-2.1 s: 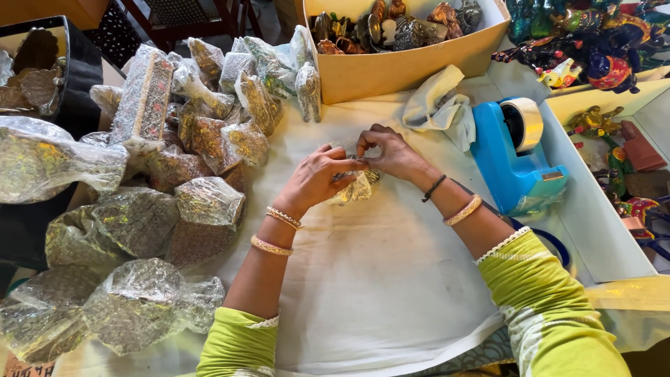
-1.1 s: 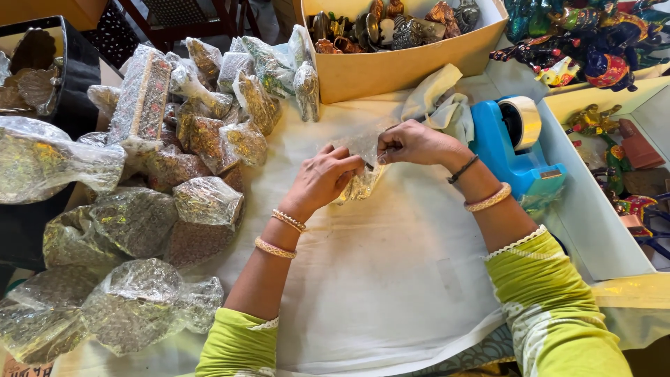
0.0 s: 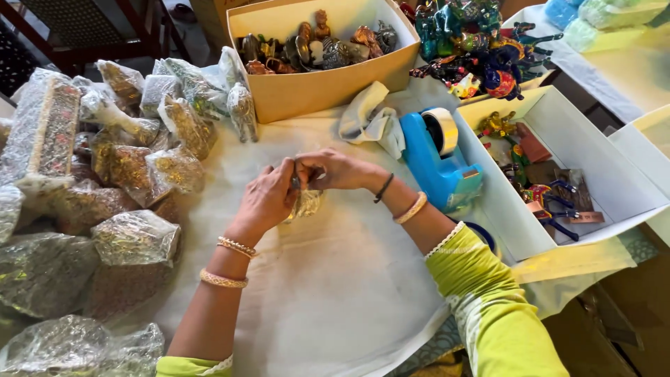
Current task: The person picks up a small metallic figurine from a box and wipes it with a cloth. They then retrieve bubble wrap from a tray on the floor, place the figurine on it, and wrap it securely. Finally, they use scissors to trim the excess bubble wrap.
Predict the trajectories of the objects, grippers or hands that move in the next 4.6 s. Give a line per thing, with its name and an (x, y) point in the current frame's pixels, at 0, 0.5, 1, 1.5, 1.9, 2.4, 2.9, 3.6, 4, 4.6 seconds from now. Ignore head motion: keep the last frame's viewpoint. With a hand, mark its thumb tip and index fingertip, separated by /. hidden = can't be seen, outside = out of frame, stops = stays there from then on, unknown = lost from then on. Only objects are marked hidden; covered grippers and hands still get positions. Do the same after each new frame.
left hand: (293, 191)/(291, 172) (297, 191)/(299, 181) (300, 194)/(304, 190) (301, 191)/(302, 188) (300, 190)/(299, 184) (304, 189)/(302, 184) (314, 185)/(303, 182) (296, 187)/(301, 182) (269, 162)/(271, 153) (284, 167)/(278, 151)
right hand: (306, 190)/(300, 179) (302, 181)/(306, 164) (323, 134)/(325, 130) (309, 154)/(317, 148) (305, 181)/(301, 170) (315, 164)/(314, 154) (332, 135)/(330, 120) (311, 185)/(309, 173) (307, 188)/(312, 173) (307, 190)/(312, 175)

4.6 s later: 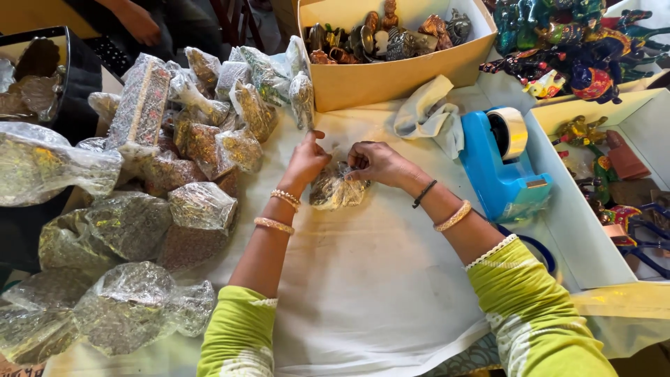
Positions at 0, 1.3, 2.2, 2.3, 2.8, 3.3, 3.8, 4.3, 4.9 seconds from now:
left hand: (328, 156)/(324, 140) (334, 179)/(328, 165) (335, 173)/(334, 168) (334, 173)/(335, 168) (336, 177)/(338, 169) (339, 182)/(344, 174) (338, 184)/(345, 178) (338, 183)/(342, 178) (332, 181)/(340, 170)
right hand: (346, 181)/(353, 166) (348, 179)/(348, 164) (349, 180)/(348, 169) (350, 182)/(349, 172) (356, 182)/(351, 173) (359, 180)/(358, 173) (363, 139)/(370, 134) (384, 138)/(387, 130) (443, 200)/(451, 195)

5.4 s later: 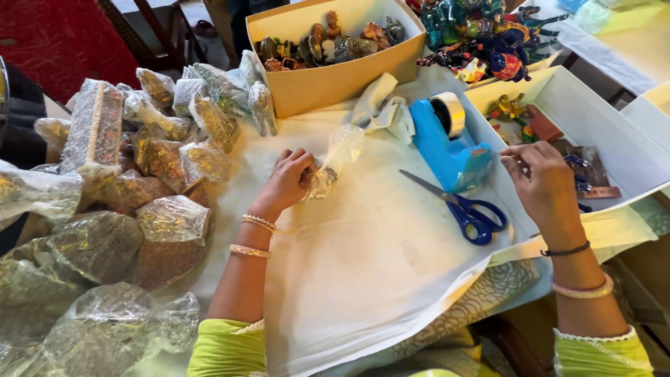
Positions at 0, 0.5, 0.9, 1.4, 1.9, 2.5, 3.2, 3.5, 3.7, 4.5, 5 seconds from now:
strip of clear tape: hidden hidden (470, 128) (476, 155) (479, 155) (402, 174) hidden hidden hidden hidden hidden
right hand: (503, 158)/(504, 154) (472, 145)/(481, 145) (483, 132)/(482, 133) (483, 159)/(492, 147) (478, 163)/(480, 166) (413, 173)/(415, 174) (315, 167)/(319, 163) (316, 168)/(320, 159) (317, 172)/(319, 165) (317, 174)/(314, 166) (318, 178)/(316, 163)

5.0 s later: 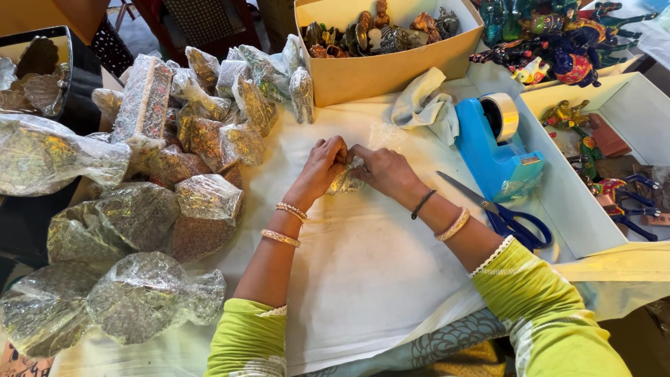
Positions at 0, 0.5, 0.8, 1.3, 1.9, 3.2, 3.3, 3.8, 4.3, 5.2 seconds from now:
left hand: (342, 167)/(341, 156) (340, 165)/(343, 153) (337, 157)/(342, 145) (328, 150)/(329, 140) (324, 156)/(325, 135) (316, 172)/(324, 165) (321, 169)/(329, 162) (325, 157)/(331, 155) (332, 162)/(337, 158) (329, 158)/(331, 153)
right hand: (354, 173)/(354, 158) (359, 175)/(352, 160) (368, 154)/(367, 147) (359, 169)/(353, 161) (350, 168)/(347, 155) (328, 202)/(330, 172) (333, 199)/(334, 169) (354, 196)/(346, 173) (348, 186)/(344, 164) (341, 167)/(344, 163)

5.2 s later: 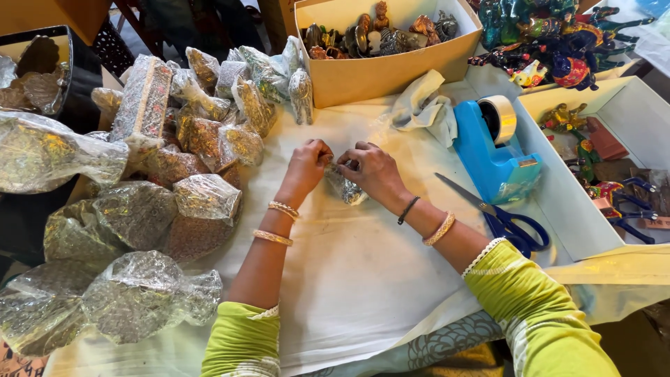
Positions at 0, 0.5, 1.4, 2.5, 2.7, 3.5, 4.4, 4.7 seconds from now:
left hand: (328, 158)/(330, 154) (328, 159)/(332, 153) (328, 165)/(330, 165) (326, 164)/(330, 158) (325, 173)/(330, 166) (325, 171)/(329, 170) stops
right hand: (340, 168)/(343, 164) (341, 167)/(344, 163) (340, 168)/(346, 166) (343, 184)/(338, 176) (340, 186)/(343, 179) (355, 154)/(359, 148) (514, 160)/(525, 152) (515, 157)/(523, 154)

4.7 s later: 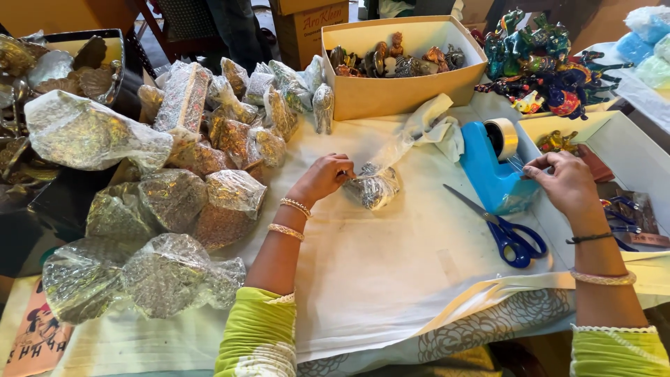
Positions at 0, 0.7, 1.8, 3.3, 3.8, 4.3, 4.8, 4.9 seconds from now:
strip of clear tape: (516, 162) (532, 176) hidden hidden hidden hidden hidden hidden
right hand: (524, 172)/(531, 169) (536, 176)/(547, 169) (377, 169)/(381, 162) (357, 172)/(355, 167) (359, 169)/(357, 164) (359, 172)/(356, 160) (355, 179)/(358, 173) (354, 180)/(359, 174)

